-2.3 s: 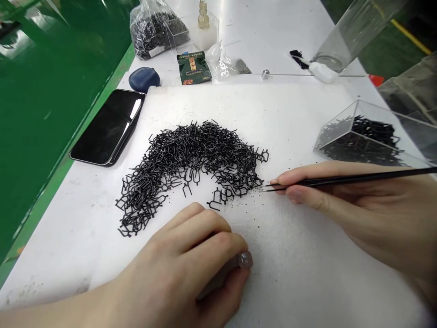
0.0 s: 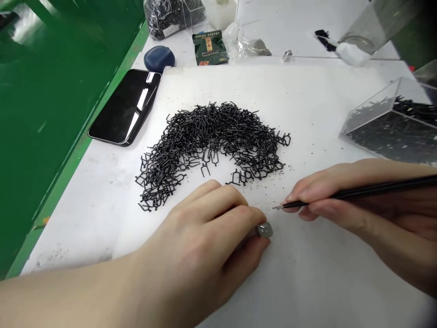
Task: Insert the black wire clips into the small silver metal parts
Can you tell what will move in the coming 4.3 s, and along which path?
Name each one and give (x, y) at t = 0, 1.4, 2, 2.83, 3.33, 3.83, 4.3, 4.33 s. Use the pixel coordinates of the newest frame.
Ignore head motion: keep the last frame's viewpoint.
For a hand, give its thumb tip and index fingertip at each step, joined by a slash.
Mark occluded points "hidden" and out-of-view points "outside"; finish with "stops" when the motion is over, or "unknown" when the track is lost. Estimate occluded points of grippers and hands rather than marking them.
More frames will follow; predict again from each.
black tweezers: (358, 192) (347, 187) (343, 190) (341, 190) (356, 207) (358, 206) (357, 201) (357, 200)
left hand: (257, 227)/(266, 230) (256, 228)/(264, 232) (257, 227)/(267, 233) (257, 234)/(262, 238) (257, 226)/(264, 232) (254, 228)/(264, 229) (257, 237)/(264, 237) (257, 240)/(264, 239)
right hand: (294, 208)/(289, 185) (288, 190)/(284, 181) (288, 196)/(282, 184) (288, 196)/(282, 187) (305, 223)/(306, 224) (293, 227)/(286, 226) (298, 232)/(289, 226) (298, 232)/(289, 225)

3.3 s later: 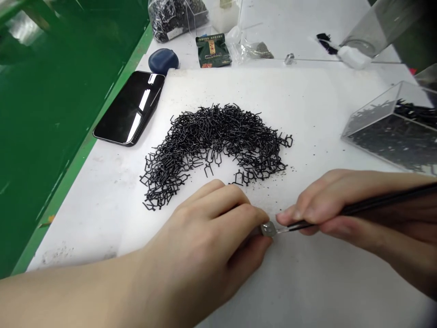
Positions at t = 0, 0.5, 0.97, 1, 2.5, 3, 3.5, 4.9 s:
black tweezers: (358, 208) (360, 207) (358, 202) (359, 201) (355, 204) (356, 202) (369, 174) (400, 157)
left hand: (260, 227)/(266, 232) (257, 228)/(266, 230) (260, 237)/(267, 237) (260, 240)/(267, 239) (264, 231)/(259, 247) (263, 233)/(255, 248) (260, 230)/(268, 235) (258, 229)/(270, 233)
right hand: (308, 223)/(308, 224) (296, 228)/(289, 226) (300, 233)/(292, 226) (300, 232)/(292, 226) (307, 230)/(294, 222) (302, 229)/(293, 222) (316, 199)/(318, 181) (323, 181)/(321, 175)

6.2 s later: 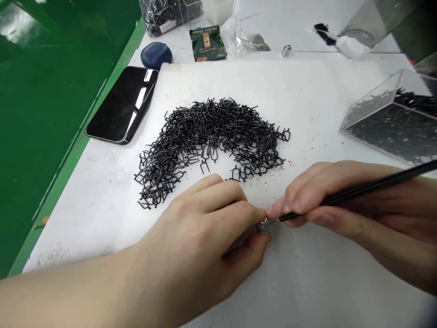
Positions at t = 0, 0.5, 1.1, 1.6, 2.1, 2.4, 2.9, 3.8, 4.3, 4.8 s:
black tweezers: (356, 191) (357, 195) (358, 195) (354, 196) (379, 169) (379, 169) (366, 174) (361, 186) (358, 193) (355, 194)
left hand: (261, 225)/(256, 238) (256, 222)/(252, 240) (257, 222)/(254, 239) (257, 224)/(251, 240) (255, 223)/(263, 228) (257, 221)/(269, 225) (258, 222)/(262, 228) (282, 226)/(270, 223) (264, 225)/(257, 234) (259, 224)/(256, 235)
right hand: (309, 221)/(299, 216) (307, 226)/(296, 219) (309, 221)/(296, 218) (310, 224)/(294, 215) (321, 192)/(320, 181) (305, 194)/(302, 187) (303, 198)/(300, 193) unknown

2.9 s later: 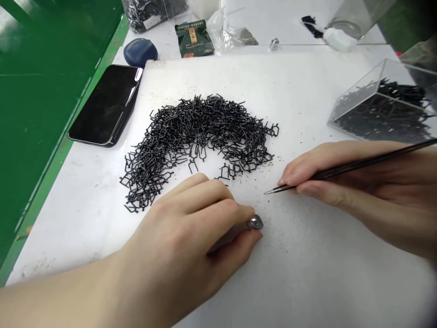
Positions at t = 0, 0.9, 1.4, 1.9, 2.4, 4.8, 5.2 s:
black tweezers: (352, 167) (347, 179) (344, 187) (340, 188) (337, 190) (343, 183) (346, 185)
left hand: (248, 220)/(253, 226) (271, 223)/(260, 221) (254, 223)/(248, 233) (249, 223)/(247, 233) (249, 218)/(245, 231) (250, 223)/(253, 227) (248, 221)/(250, 227)

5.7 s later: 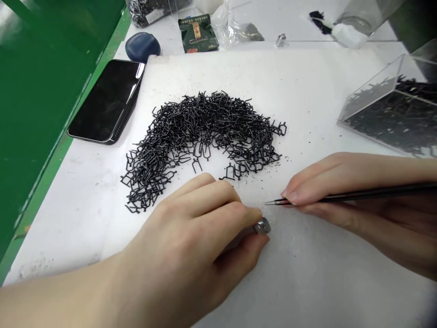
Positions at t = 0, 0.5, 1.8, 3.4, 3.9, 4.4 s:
black tweezers: (354, 196) (352, 192) (423, 129) hidden hidden hidden
left hand: (253, 225)/(254, 235) (256, 225)/(259, 234) (252, 222)/(261, 225) unknown
right hand: (298, 211)/(292, 205) (296, 206)/(290, 201) (332, 164)/(318, 163) (342, 183)/(332, 179) unknown

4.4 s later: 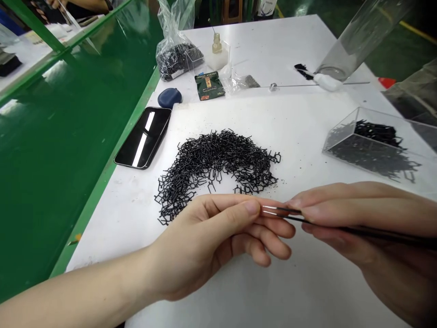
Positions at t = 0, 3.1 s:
left hand: (276, 204)/(304, 216) (268, 212)/(271, 221)

